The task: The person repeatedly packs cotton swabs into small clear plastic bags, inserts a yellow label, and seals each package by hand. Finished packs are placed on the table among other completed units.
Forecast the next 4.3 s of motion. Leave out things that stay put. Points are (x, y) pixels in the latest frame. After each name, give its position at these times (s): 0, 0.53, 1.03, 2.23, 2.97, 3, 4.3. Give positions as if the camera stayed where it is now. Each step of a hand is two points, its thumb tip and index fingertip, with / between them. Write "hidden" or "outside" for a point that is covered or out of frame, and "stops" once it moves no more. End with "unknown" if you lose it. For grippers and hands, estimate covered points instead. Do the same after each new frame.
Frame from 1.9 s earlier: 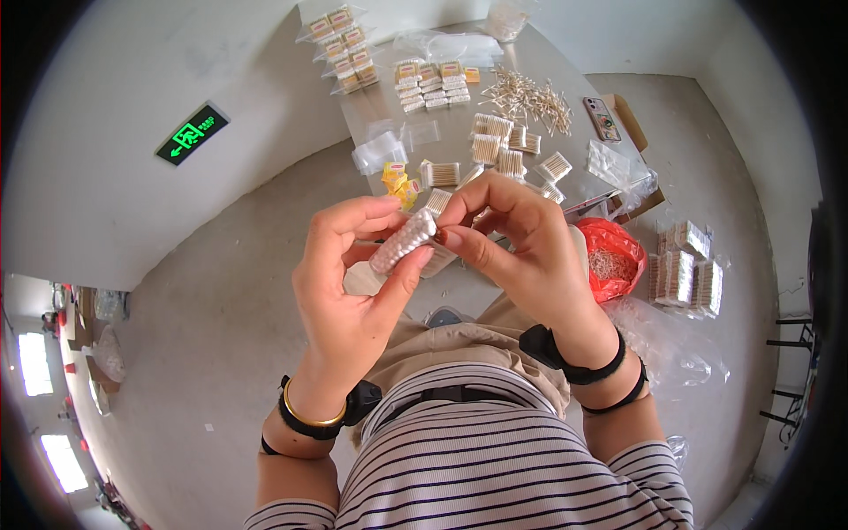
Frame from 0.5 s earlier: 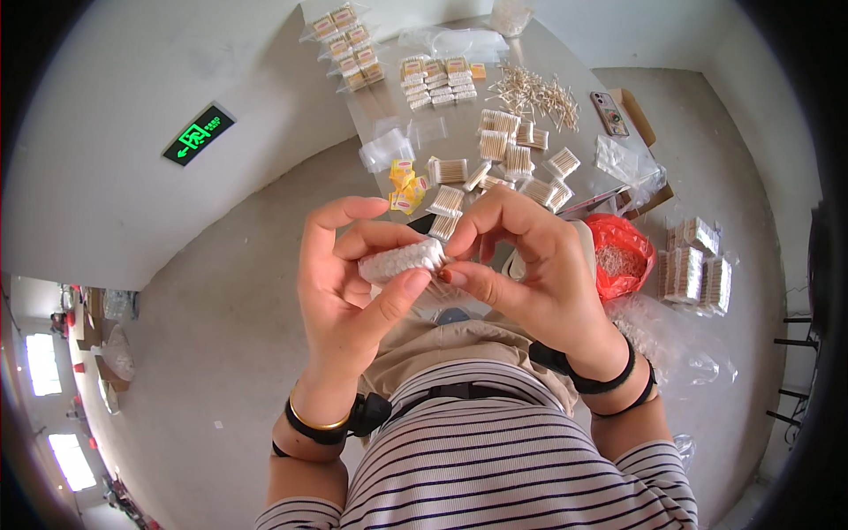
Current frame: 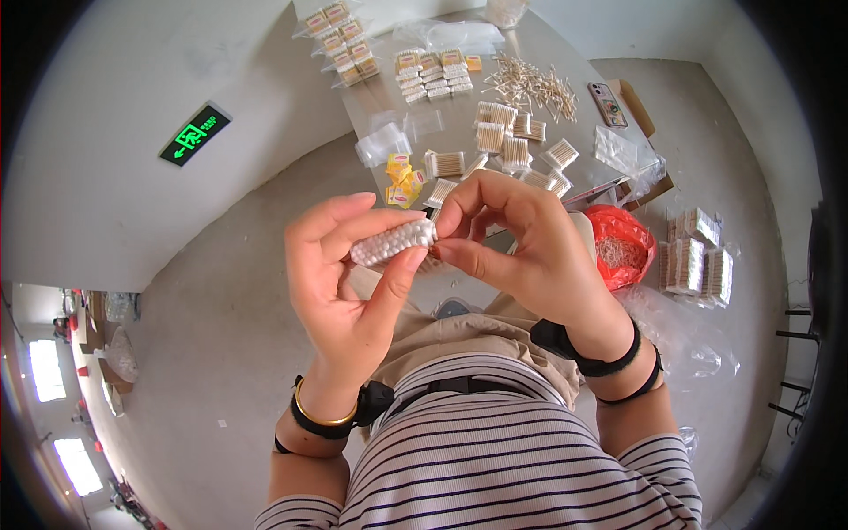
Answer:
clear bag of cotton swabs: (400, 248) (414, 256) (411, 259) (413, 263) (418, 227) (414, 228) (364, 246)
left hand: (415, 252)/(358, 196) (415, 245)/(360, 181) (400, 261)/(345, 193) (419, 239)/(367, 163) (405, 267)/(389, 212) (403, 268)/(385, 212) (329, 278)/(287, 258)
right hand: (442, 252)/(443, 231) (445, 248)/(443, 226) (448, 252)/(447, 228) (450, 226)/(430, 191) (472, 206)/(465, 190) (473, 208)/(467, 190) (440, 285)/(465, 245)

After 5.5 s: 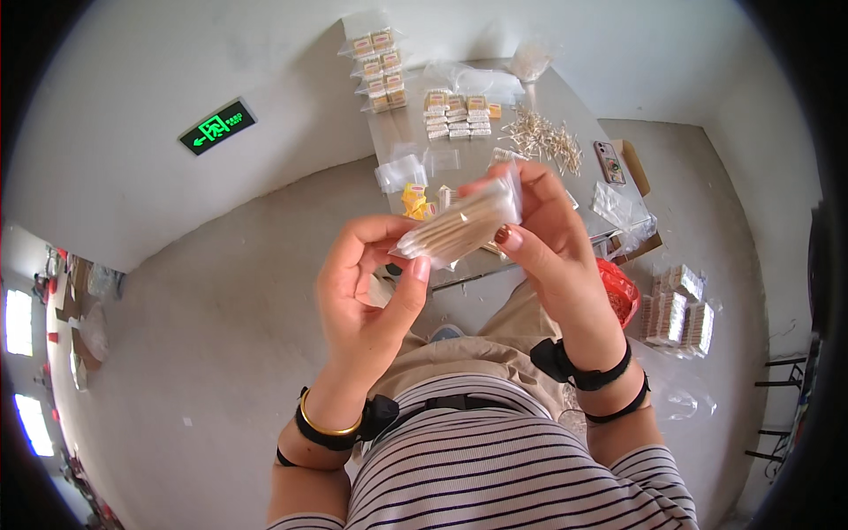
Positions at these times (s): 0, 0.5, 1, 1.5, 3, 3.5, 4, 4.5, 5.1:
clear bag of cotton swabs: (461, 225) (445, 268) (441, 283) (419, 281) (421, 288) (424, 289) (423, 287) (423, 289) (422, 279)
left hand: (427, 260)/(412, 230) (404, 275)/(395, 242) (400, 292)/(398, 259) (426, 285)/(421, 257) (419, 292)/(408, 265) (419, 287)/(411, 262) (417, 288)/(409, 263) (419, 288)/(410, 264) (387, 270)/(405, 255)
right hand: (501, 223)/(495, 165) (497, 247)/(486, 233) (484, 253)/(477, 248) (456, 267)/(464, 251) (475, 269)/(476, 248) (475, 277)/(472, 248) (473, 273)/(472, 244) (473, 276)/(470, 247) (467, 287)/(473, 223)

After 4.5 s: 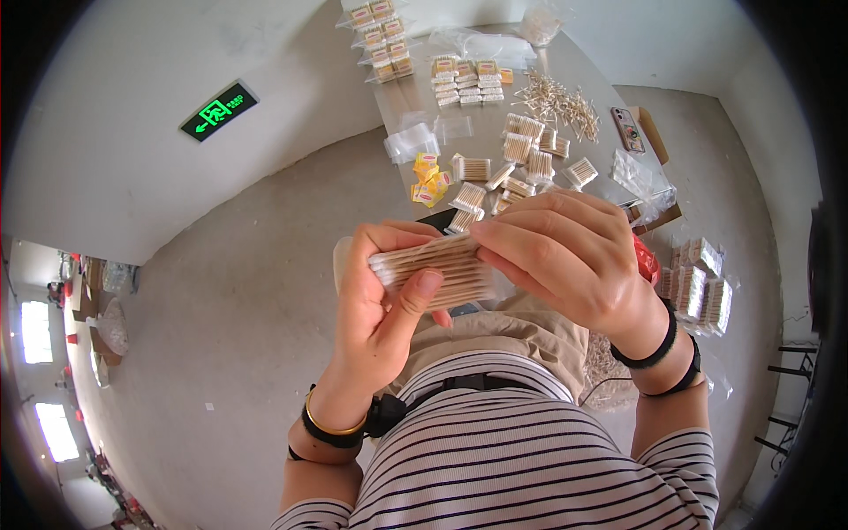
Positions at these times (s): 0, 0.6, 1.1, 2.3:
left hand: (431, 271)/(422, 243) (395, 252)/(415, 234) (390, 257)/(412, 240) (378, 255)/(424, 239)
right hand: (491, 255)/(488, 224) (485, 268)/(490, 196) (491, 259)/(488, 208) (493, 261)/(491, 220)

